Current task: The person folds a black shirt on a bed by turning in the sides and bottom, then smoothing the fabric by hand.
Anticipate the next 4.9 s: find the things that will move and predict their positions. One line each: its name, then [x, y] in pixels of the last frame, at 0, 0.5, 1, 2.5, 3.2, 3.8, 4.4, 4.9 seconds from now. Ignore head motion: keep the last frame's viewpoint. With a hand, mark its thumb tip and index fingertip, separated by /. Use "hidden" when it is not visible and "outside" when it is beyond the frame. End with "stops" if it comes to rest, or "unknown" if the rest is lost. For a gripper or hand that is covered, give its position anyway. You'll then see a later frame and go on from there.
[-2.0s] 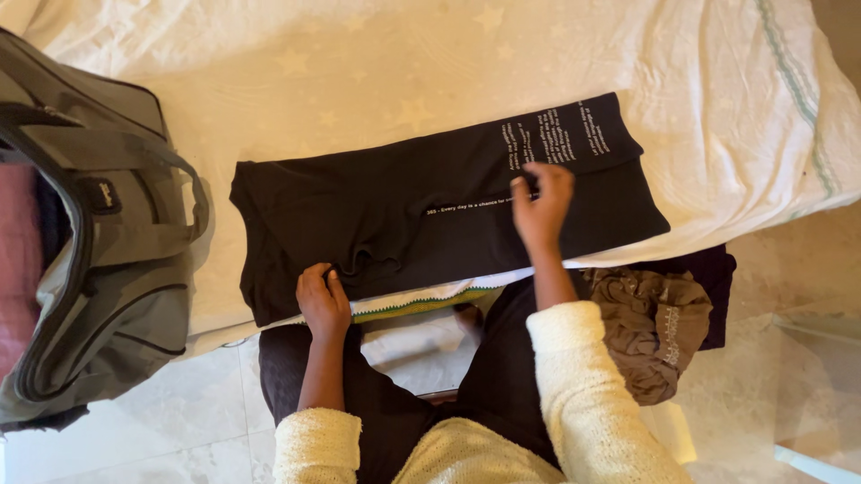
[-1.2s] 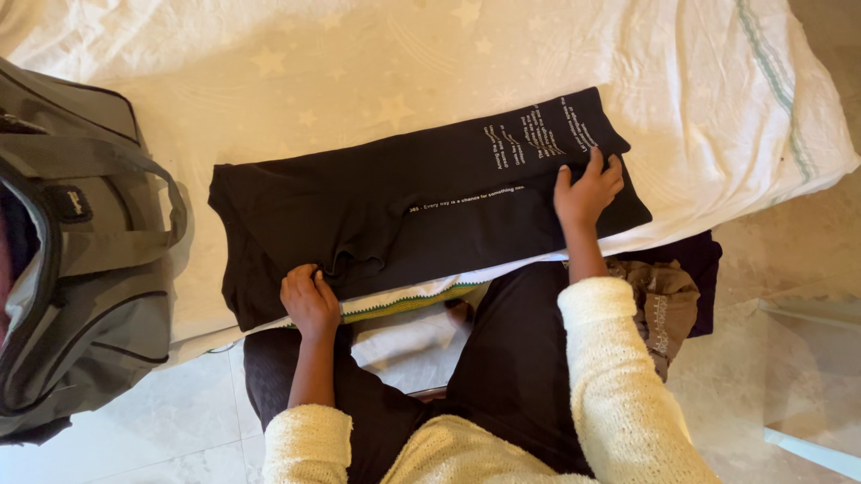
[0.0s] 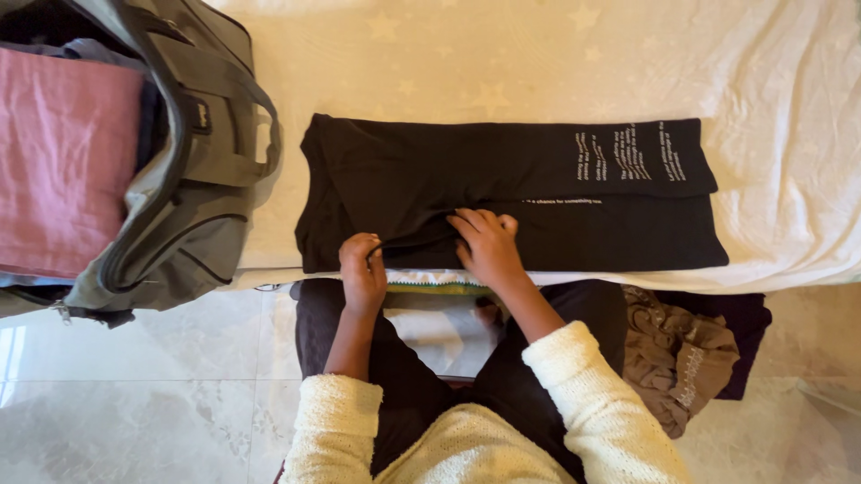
left hand: [375, 247]/[374, 241] [363, 191]/[360, 183] [370, 137]/[367, 127] [347, 161]/[333, 152] [354, 192]/[343, 183] [361, 192]/[350, 174] [407, 198]/[405, 170] [408, 195]/[400, 161]
right hand: [459, 242]/[452, 221] [468, 181]/[474, 178] [459, 136]/[459, 131] [459, 139]/[459, 137] [469, 167]/[484, 150] [476, 155]/[482, 149] [463, 134]/[470, 121] [416, 173]/[438, 135]

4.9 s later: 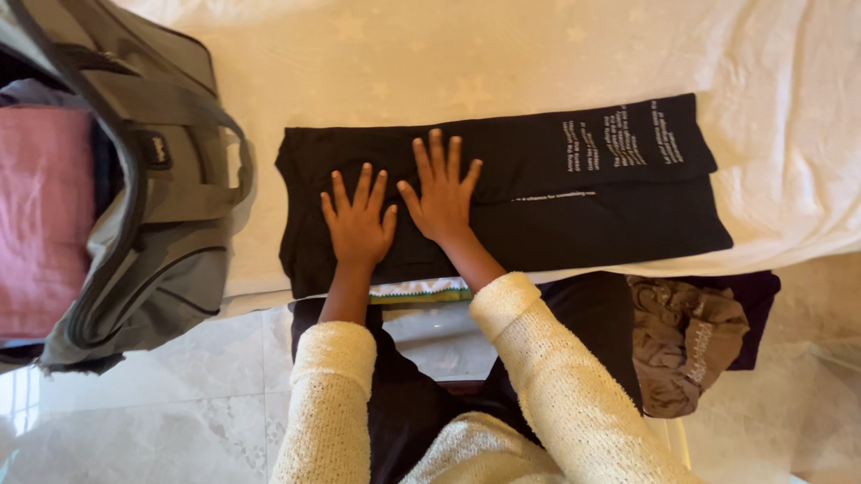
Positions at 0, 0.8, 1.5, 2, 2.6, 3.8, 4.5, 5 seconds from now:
left hand: [394, 205]/[383, 170] [383, 202]/[368, 173] [548, 250]/[541, 212] [601, 224]/[602, 184] [597, 222]/[598, 181] [681, 208]/[665, 167] [552, 190]/[533, 162] [513, 192]/[494, 164]
right hand: [401, 182]/[420, 139] [473, 228]/[481, 190] [598, 179]/[622, 154] [666, 181]/[692, 158] [632, 152]/[664, 113] [649, 186]/[680, 153] [655, 182]/[684, 152] [657, 179]/[686, 150]

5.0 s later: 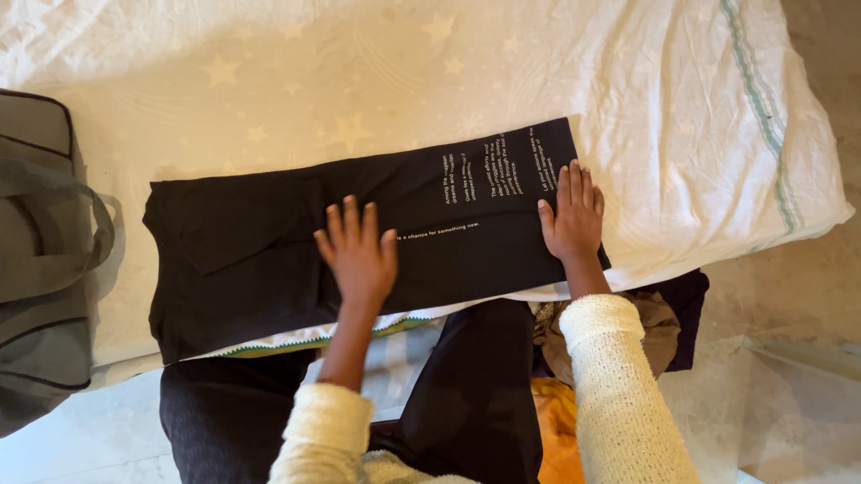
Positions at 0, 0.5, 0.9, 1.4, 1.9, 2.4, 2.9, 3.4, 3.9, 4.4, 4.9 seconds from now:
black T-shirt with white text: [374, 239] [374, 239] [374, 239] [378, 233] [349, 239] [260, 266] [260, 266] [260, 266] [266, 261] [275, 256] [270, 263]
left hand: [392, 232]/[369, 204] [505, 205]/[495, 171] [501, 301]/[499, 259] [376, 409]/[371, 372] [349, 319]/[355, 316] [355, 316]/[363, 309] [344, 331]/[348, 327] [217, 283]/[170, 282] [252, 273]/[242, 251] [223, 246]/[173, 247] [236, 264]/[222, 249]
right hand: [542, 199]/[566, 168] [542, 202]/[565, 170] [543, 200]/[564, 170] [559, 186]/[595, 171] [496, 142]/[503, 120] [221, 302]/[218, 253] [434, 240]/[445, 219] [412, 242]/[425, 213] stops

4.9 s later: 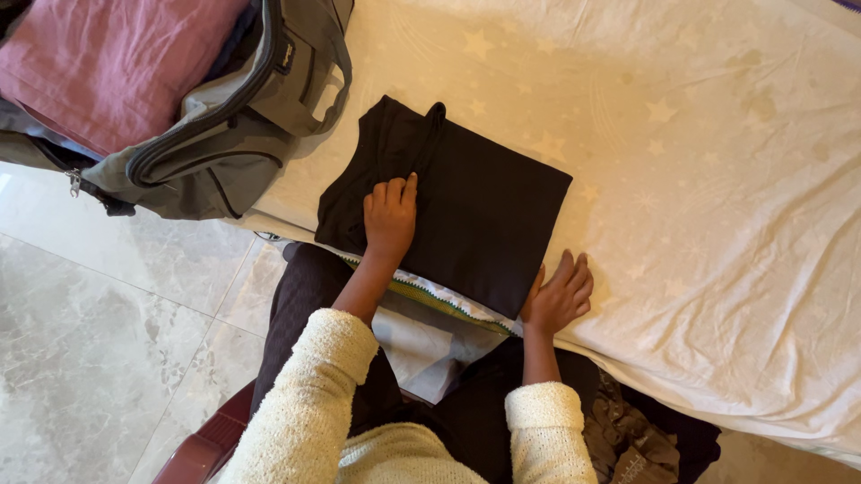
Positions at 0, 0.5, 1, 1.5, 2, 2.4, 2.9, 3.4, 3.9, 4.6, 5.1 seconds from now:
left hand: [411, 190]/[412, 173] [412, 169]/[388, 142] [402, 150]/[391, 131] [374, 146]/[366, 128] [379, 120]/[371, 125] [398, 113]/[392, 103] [362, 128]/[355, 114] [350, 211]/[339, 208] [331, 224]/[314, 223] [346, 224]/[325, 215] [340, 218]/[320, 202]
right hand: [541, 263]/[567, 250] [541, 264]/[568, 249] [541, 263]/[568, 249] [540, 262]/[568, 249] [540, 263]/[569, 250] [539, 261]/[568, 248] [539, 263]/[569, 249] [541, 264]/[570, 251] [539, 270]/[563, 255] [522, 262]/[544, 253] [506, 217]/[528, 198]

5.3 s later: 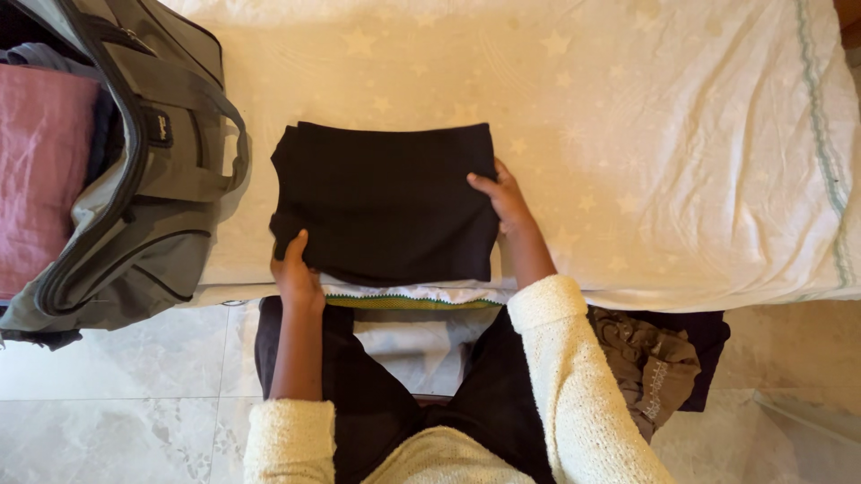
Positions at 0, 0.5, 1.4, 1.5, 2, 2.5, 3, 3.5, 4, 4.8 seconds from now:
black T-shirt with white text: [385, 204] [514, 201] [502, 205] stops
left hand: [304, 233]/[296, 225] [461, 275]/[445, 266] [435, 146]/[412, 137] [431, 141]/[414, 137] [433, 134]/[418, 127] [437, 164]/[413, 134] [480, 193]/[468, 161] [481, 202]/[466, 168] stops
right hand: [469, 176]/[473, 155] [612, 156]/[623, 140] [600, 249]/[617, 239] [600, 251]/[615, 241] [581, 235]/[592, 222] [491, 223]/[501, 194] [497, 238]/[501, 210] [514, 171]/[524, 144] [537, 155]/[564, 129] [503, 196]/[521, 169]

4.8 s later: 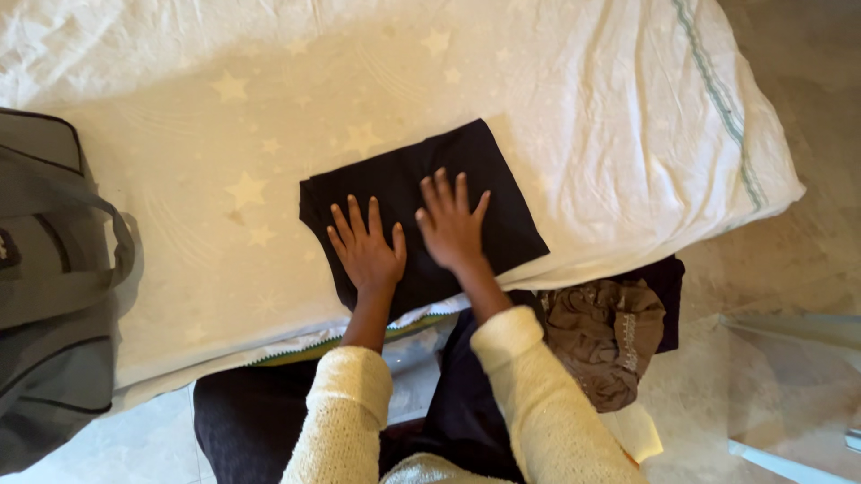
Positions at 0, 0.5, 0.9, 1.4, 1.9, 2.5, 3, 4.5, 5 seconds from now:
left hand: [398, 226]/[372, 198] [384, 241]/[367, 213] [335, 279]/[312, 254] [376, 340]/[382, 325] [375, 331]/[363, 333] [353, 327]/[355, 317] [371, 317]/[361, 315] [386, 325]/[368, 328] [375, 332]/[360, 318]
right hand: [419, 210]/[430, 176] [391, 269]/[394, 233] [388, 256]/[389, 227] [307, 321]/[298, 287] [371, 331]/[356, 298] [382, 315]/[371, 310] [371, 335]/[362, 326] [324, 212]/[314, 188] [376, 251]/[380, 218]

